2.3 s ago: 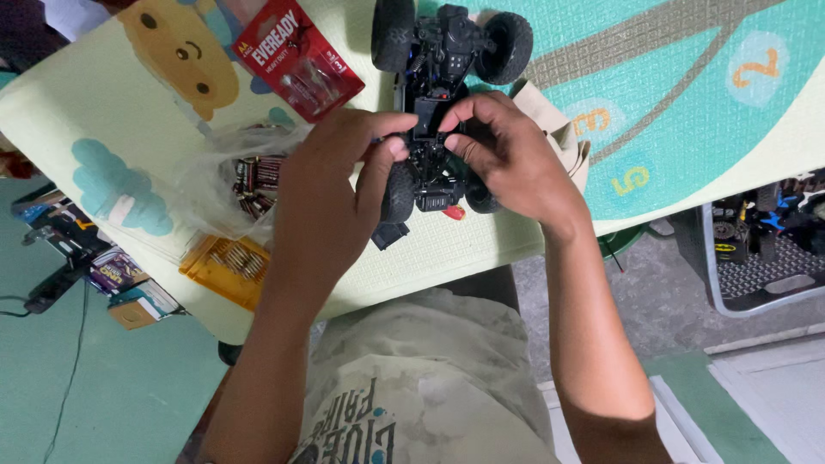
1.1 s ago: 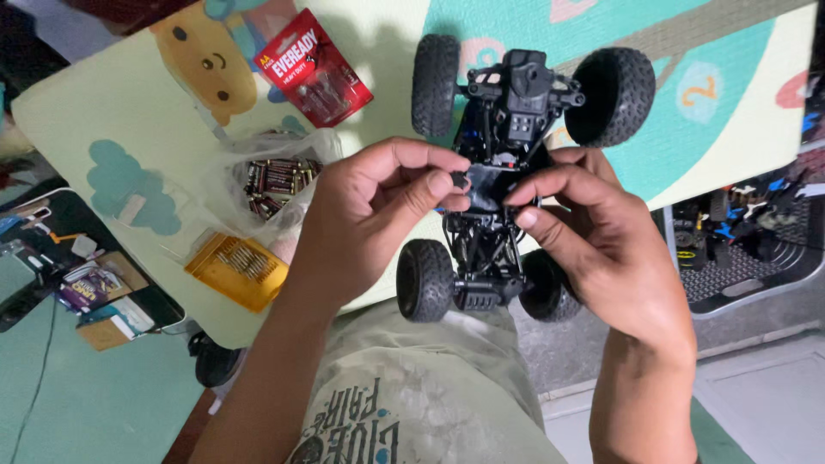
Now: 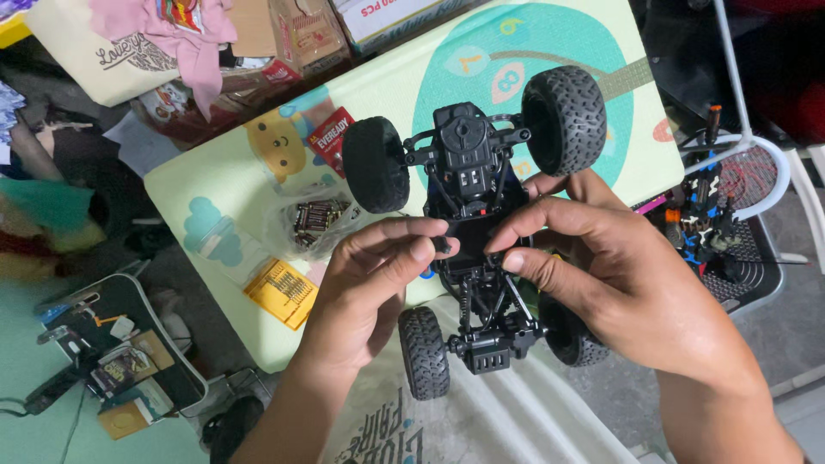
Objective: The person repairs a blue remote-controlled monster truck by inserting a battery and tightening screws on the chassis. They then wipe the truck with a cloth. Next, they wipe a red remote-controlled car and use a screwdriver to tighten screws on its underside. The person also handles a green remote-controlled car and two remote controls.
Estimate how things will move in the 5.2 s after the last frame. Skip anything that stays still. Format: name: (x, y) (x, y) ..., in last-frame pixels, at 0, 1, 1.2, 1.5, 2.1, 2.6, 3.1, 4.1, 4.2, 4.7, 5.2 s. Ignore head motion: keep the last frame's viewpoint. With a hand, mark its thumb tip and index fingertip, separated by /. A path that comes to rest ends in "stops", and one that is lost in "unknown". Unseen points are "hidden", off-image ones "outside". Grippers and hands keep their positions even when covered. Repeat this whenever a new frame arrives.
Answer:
black and blue RC monster truck: (477, 232) (451, 233) (457, 234) (460, 234) (466, 235) (477, 236) (474, 238) (462, 225) (464, 221) stops
left hand: (420, 253)/(432, 229) (435, 275)/(443, 247) (437, 274)/(442, 246) (437, 275)/(440, 245) (448, 281)/(450, 256) (455, 279)/(457, 256) (451, 281)/(453, 260) (445, 269)/(445, 244) (444, 273)/(448, 245) (456, 296)/(419, 238) (432, 273)/(421, 255)
right hand: (505, 268)/(496, 254) (474, 274)/(472, 251) (473, 273)/(473, 245) (469, 272)/(479, 252) (479, 274)/(483, 261) (485, 273)/(482, 263) (482, 275)/(480, 268) (465, 267)/(472, 244) (470, 261)/(475, 239) (475, 257)/(484, 238) (468, 262)/(480, 242)

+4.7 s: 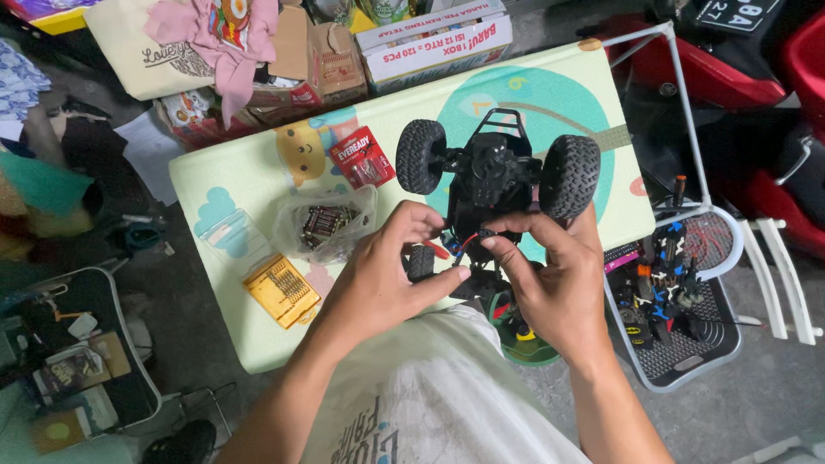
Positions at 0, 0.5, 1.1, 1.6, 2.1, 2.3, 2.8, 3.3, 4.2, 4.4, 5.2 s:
black and blue RC monster truck: (483, 209) (482, 211) (471, 212) (450, 216) (444, 218) (452, 212) (456, 208) (457, 202) stops
left hand: (465, 275)/(438, 225) (447, 254)/(438, 240) (462, 252)/(452, 232) (443, 240)/(436, 227) (443, 229)/(437, 238) (449, 225)/(437, 235) (451, 220)/(443, 229) (451, 216)/(444, 220) (451, 212)/(446, 213) (450, 216)/(444, 209) (455, 214)/(451, 213)
right hand: (484, 242)/(495, 225) (478, 246)/(490, 229) (470, 251)/(476, 230) (448, 241)/(456, 226) (447, 237)/(450, 225) (452, 231)/(457, 221) (457, 226)/(460, 216) (461, 223)/(464, 213) stops

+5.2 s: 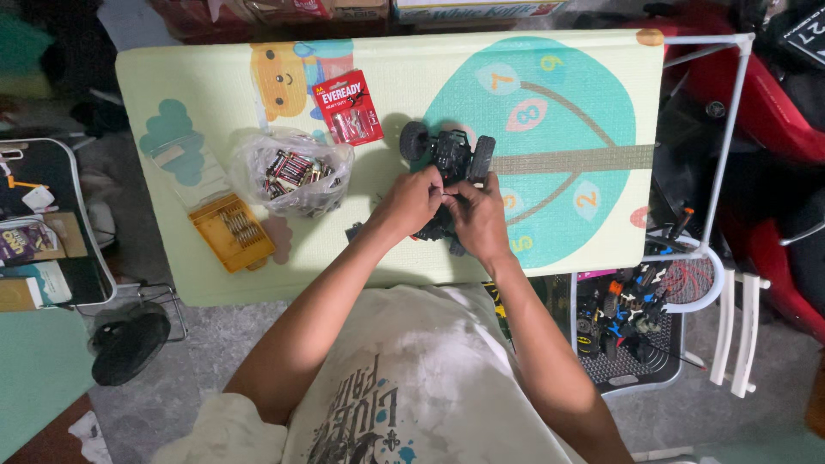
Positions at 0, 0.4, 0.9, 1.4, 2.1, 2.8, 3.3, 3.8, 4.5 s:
black and blue RC monster truck: (446, 177) (444, 178) (446, 181) (449, 178) (451, 185) (445, 216) (414, 260) (405, 297) (408, 305)
blue battery pack with wire: hidden hidden (424, 192) (424, 189) (437, 207) (439, 236) (422, 283) (403, 320) (405, 329)
left hand: (440, 190)/(437, 186) (445, 195)/(437, 186) (442, 193)/(441, 189) (446, 188)/(440, 187) (435, 223)/(446, 189) (427, 246)/(431, 208) (365, 282)/(411, 205) (377, 341)/(406, 230) (366, 342)/(416, 239)
right hand: (444, 200)/(449, 189) (447, 204)/(448, 189) (445, 205)/(449, 189) (445, 204)/(450, 190) (449, 203)/(452, 192) (467, 237)/(468, 225) (441, 283)/(441, 270) (439, 332)/(437, 299) (432, 395)/(385, 370)

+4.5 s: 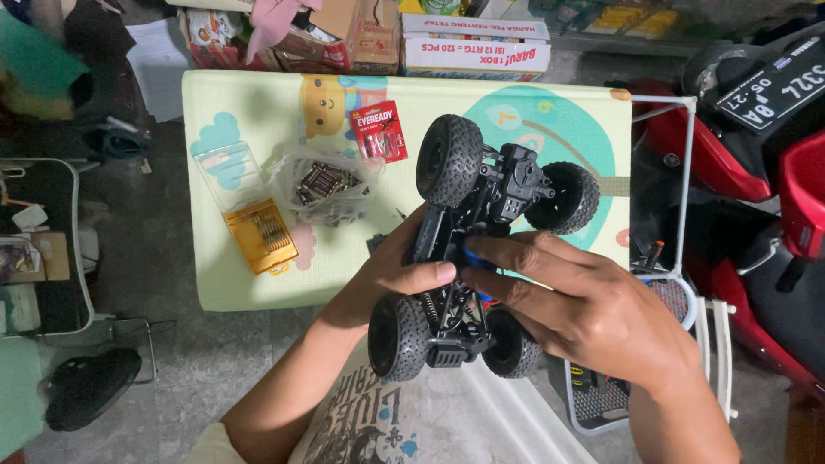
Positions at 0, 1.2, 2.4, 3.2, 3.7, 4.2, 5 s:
black and blue RC monster truck: (468, 251) (467, 249) (443, 236) (431, 248) (422, 251) (407, 243) (288, 211)
blue battery pack with wire: (474, 260) (465, 252) (443, 238) (433, 248) (426, 253) (413, 241) (296, 209)
left hand: (442, 272)/(466, 206) (450, 273)/(463, 203) (444, 261)/(440, 205) (435, 273)/(437, 221) (437, 275)/(439, 234) (424, 255)/(424, 225) (309, 218)/(302, 186)
right hand: (503, 307)/(475, 274) (478, 274)/(483, 252) (467, 265)/(466, 239) (455, 274)/(449, 253) (464, 281)/(445, 263) (500, 222)/(483, 216) (398, 259)/(399, 236)

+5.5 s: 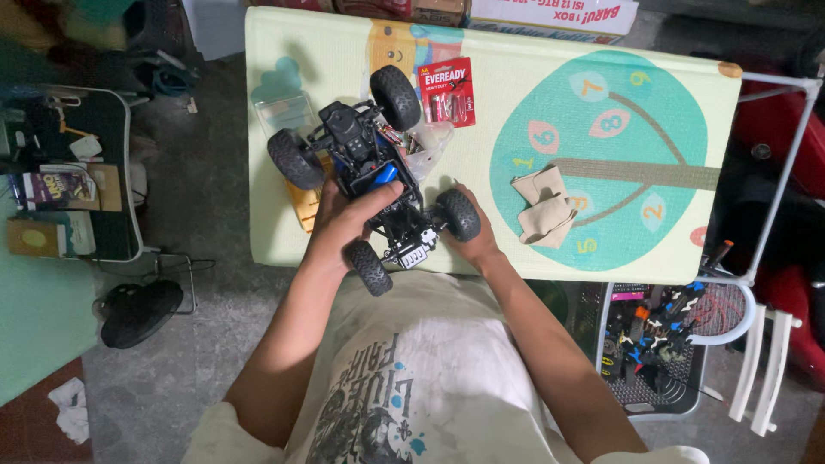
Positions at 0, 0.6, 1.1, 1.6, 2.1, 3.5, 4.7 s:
black and blue RC monster truck: (375, 180) (428, 173) (458, 179) (455, 180) (463, 186) (446, 183) (453, 182)
blue battery pack with wire: (383, 177) (438, 170) (469, 178) (462, 177) (473, 187) hidden hidden
black plastic battery cover: (480, 206) (579, 187) (571, 214) (531, 217) (492, 210) (460, 188) (470, 188)
left hand: (397, 187)/(391, 150) (451, 185)/(446, 154) (482, 195)/(474, 165) (478, 190)/(477, 170) (484, 210)/(486, 193) (419, 201)/(424, 175) (430, 206)/(440, 177)
right hand: (440, 230)/(448, 192) (591, 186)/(594, 173) (586, 227)/(599, 213) (557, 242)/(559, 208) (514, 240)/(521, 220) (481, 211)/(493, 183) (492, 204)/(504, 179)

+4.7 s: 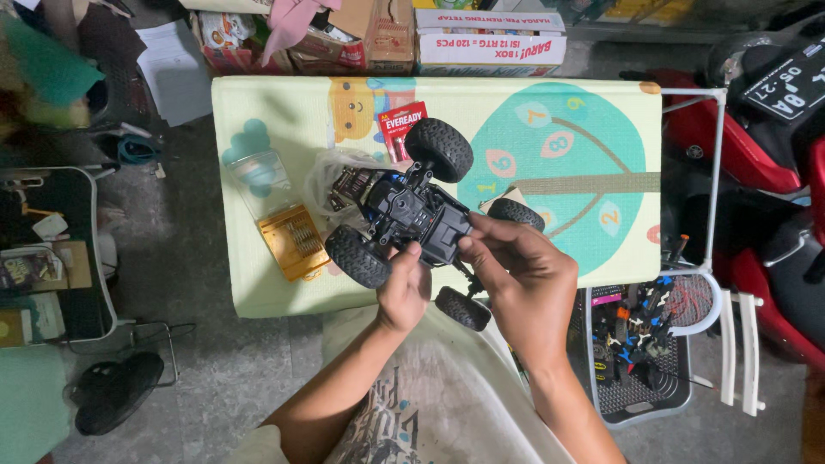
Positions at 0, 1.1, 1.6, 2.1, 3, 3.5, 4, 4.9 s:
left hand: (410, 250)/(417, 222) (409, 239)/(411, 208) (411, 239)/(414, 207) (409, 237)/(414, 206) (412, 239)/(417, 206) (425, 244)/(425, 211) (436, 232)/(423, 191) (453, 237)/(435, 198)
right hand: (469, 244)/(475, 220) (448, 270)/(471, 219) (457, 270)/(477, 221) (456, 271)/(477, 218) (457, 272)/(476, 218) (453, 268)/(471, 211) (529, 277)/(540, 244) (448, 248)/(452, 229)

